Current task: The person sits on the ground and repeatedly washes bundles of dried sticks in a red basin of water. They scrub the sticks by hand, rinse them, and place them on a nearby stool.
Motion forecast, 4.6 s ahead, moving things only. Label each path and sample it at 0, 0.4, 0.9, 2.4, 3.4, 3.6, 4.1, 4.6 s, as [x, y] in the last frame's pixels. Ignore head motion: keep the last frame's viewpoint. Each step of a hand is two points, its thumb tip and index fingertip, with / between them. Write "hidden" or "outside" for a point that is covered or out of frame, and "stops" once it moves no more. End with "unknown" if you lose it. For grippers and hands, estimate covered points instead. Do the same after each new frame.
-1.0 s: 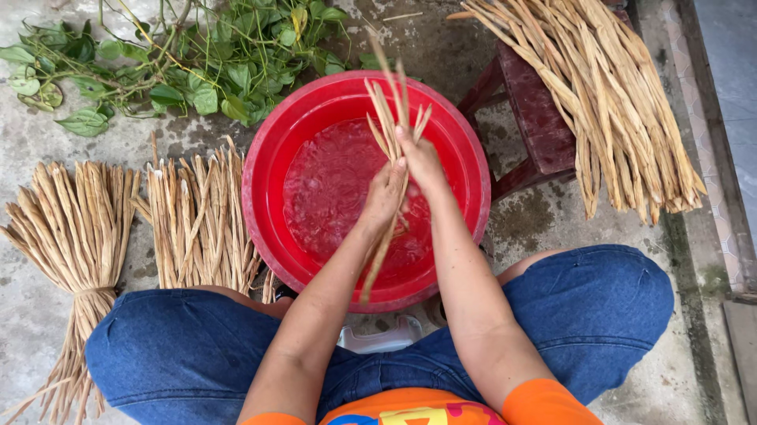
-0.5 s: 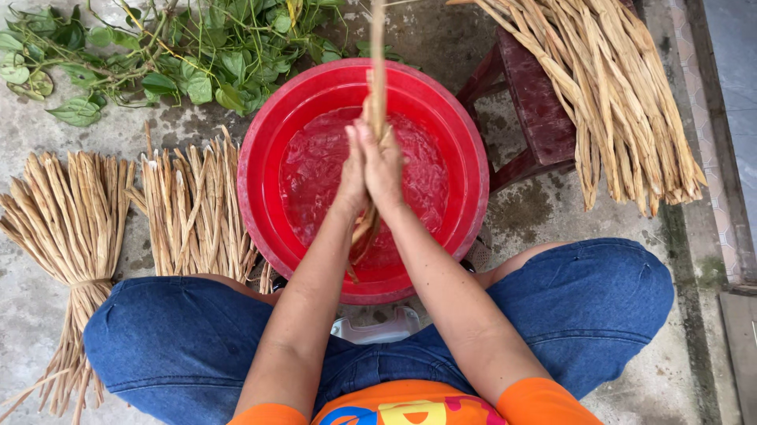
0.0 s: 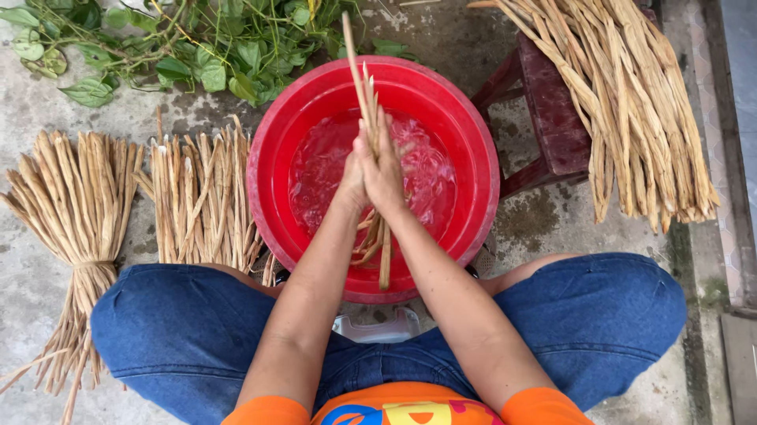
small bunch of dried sticks: [375, 159] [393, 158] [393, 160] [386, 150] [364, 143] [396, 151] [391, 141] [377, 138]
left hand: [369, 126]/[400, 131] [381, 127]/[405, 130] [376, 126]/[405, 125] [334, 96]/[359, 82] [350, 125]/[384, 132] [388, 137]/[409, 137] [382, 134]/[401, 136] [369, 123]/[390, 131]
right hand: [376, 123]/[376, 118] [390, 122]/[401, 91] [390, 121]/[400, 90] [372, 146]/[365, 146] [364, 142]/[363, 125] [398, 123]/[406, 102] [393, 130]/[398, 107] [375, 137]/[378, 113]

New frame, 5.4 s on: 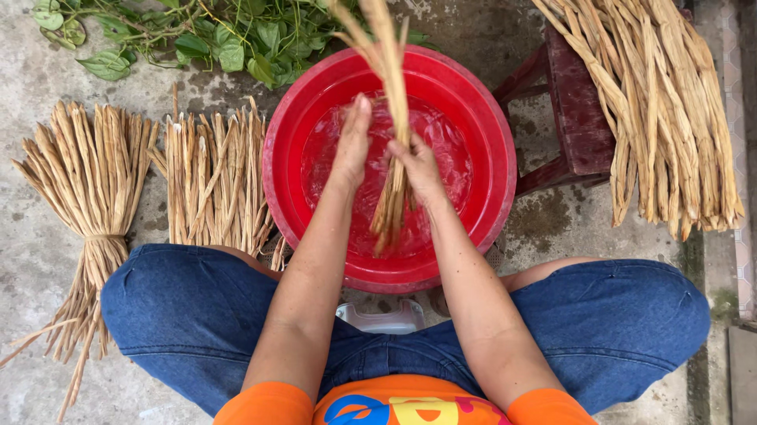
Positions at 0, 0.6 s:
left hand: [368, 97]/[373, 95] [402, 119]/[410, 108]
right hand: [384, 139]/[383, 127] [412, 124]/[401, 116]

